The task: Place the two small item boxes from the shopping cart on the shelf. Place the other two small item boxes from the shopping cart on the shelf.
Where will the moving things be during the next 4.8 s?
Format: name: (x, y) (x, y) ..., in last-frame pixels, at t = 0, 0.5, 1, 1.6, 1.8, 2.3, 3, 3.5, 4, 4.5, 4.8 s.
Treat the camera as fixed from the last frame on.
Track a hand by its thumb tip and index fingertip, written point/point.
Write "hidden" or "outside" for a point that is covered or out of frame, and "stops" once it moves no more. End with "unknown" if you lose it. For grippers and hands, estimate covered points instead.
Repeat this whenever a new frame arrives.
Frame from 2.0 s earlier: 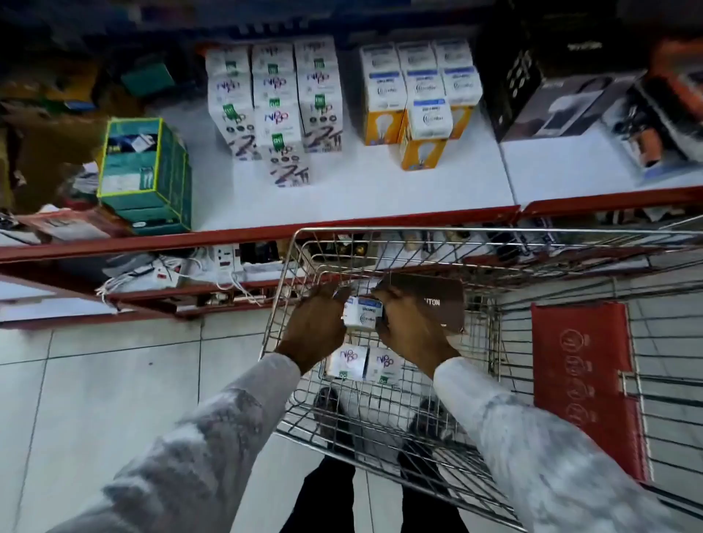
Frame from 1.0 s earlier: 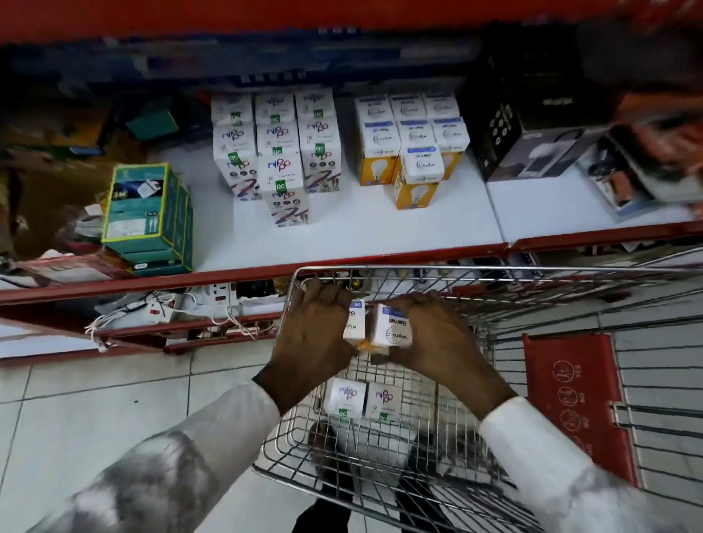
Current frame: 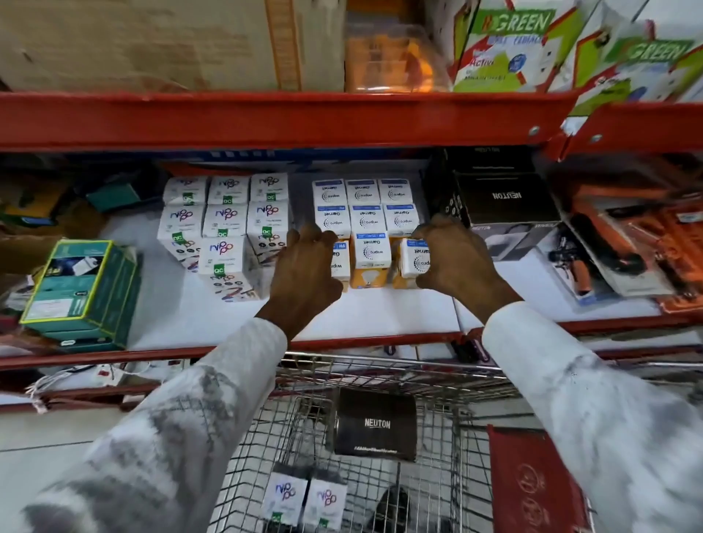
white Nippo box: (285, 498) (285, 498) (285, 498) (280, 492) (279, 490) (274, 484) (156, 311) (184, 273) (181, 268) (172, 275) (172, 275)
white Nippo box: (325, 503) (325, 503) (325, 503) (325, 503) (325, 503) (314, 490) (261, 300) (266, 268) (271, 265) stops
left hand: (331, 286)/(329, 242) (331, 285)/(332, 251) (328, 319)/(327, 272) (284, 530)/(301, 457) (265, 524)/(296, 463) (257, 520)/(278, 445) (135, 361)/(139, 284) (169, 300)/(166, 255) (160, 300)/(169, 250) (261, 424)/(265, 349) (342, 449)/(339, 396)
right hand: (414, 282)/(416, 245) (410, 279)/(406, 236) (407, 303)/(402, 257) (320, 526)/(326, 467) outside/(326, 470) outside/(317, 463) (246, 344)/(256, 266) (261, 299)/(258, 240) (268, 281)/(271, 253) (341, 407)/(341, 349) (403, 448)/(415, 407)

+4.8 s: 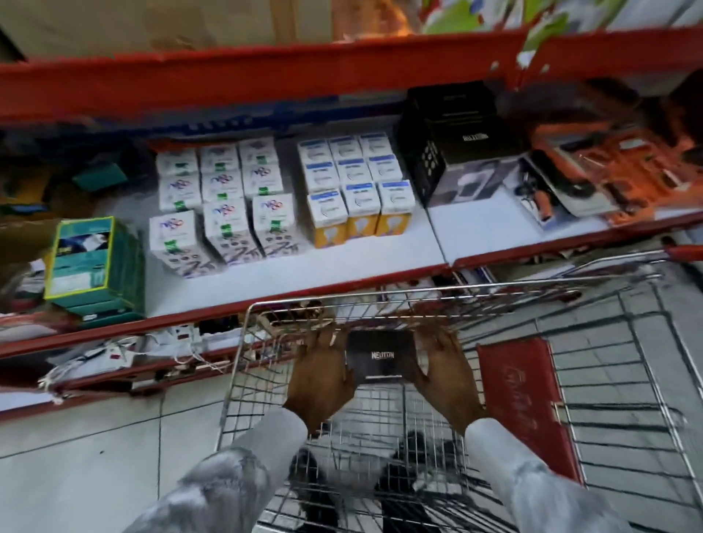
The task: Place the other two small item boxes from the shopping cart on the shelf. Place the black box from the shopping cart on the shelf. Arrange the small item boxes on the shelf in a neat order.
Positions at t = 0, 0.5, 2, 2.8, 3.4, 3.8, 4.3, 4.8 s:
black Neuton box: (381, 355) (379, 358) (501, 192) (488, 193) (492, 193) (499, 191) stops
left hand: (359, 368)/(349, 328) (383, 371)/(370, 358) (494, 197)/(482, 187) (484, 210)/(469, 185) (475, 208)/(451, 185) (347, 233)/(326, 212) (320, 235)/(332, 187) (314, 228)/(331, 182)
right hand: (409, 363)/(415, 330) (413, 348)/(413, 360) (558, 177)/(560, 179) (544, 194)/(539, 179) (542, 177)/(552, 154) (425, 194)/(430, 171) (401, 218)/(396, 176) (401, 225)/(393, 189)

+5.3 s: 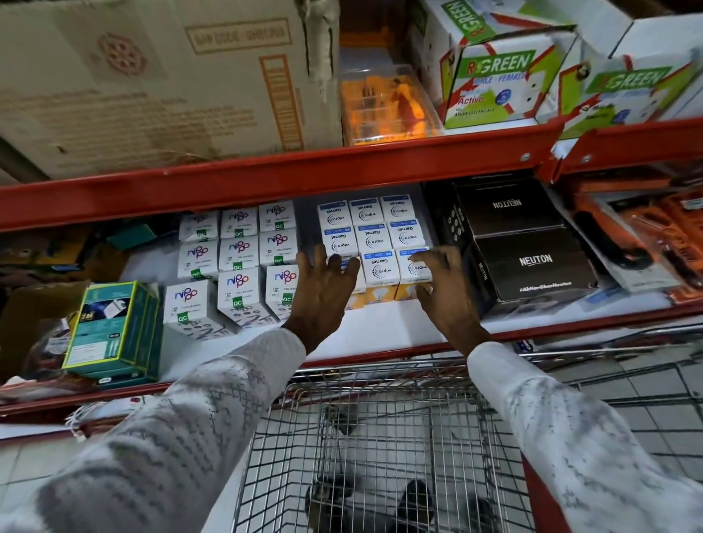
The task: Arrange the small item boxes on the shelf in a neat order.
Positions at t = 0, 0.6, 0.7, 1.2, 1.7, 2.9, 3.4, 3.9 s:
white Nippo box: (194, 309) (194, 309) (194, 309) (194, 309) (191, 305) (204, 301) stops
white Nippo box: (282, 289) (282, 289) (282, 289) (282, 289) (295, 287) stops
left hand: (326, 303)/(343, 261) (329, 298)/(341, 262) (329, 297)/(341, 261) (328, 314)/(319, 270) (191, 310)/(160, 300) (191, 296)/(186, 309) (189, 294)/(187, 305) (188, 292)/(192, 303)
right hand: (421, 291)/(413, 260) (421, 290)/(413, 260) (419, 290)/(413, 259) (401, 296)/(392, 255) (273, 299)/(297, 279) (279, 292)/(295, 296) (279, 292)/(283, 297) (282, 288)/(292, 290)

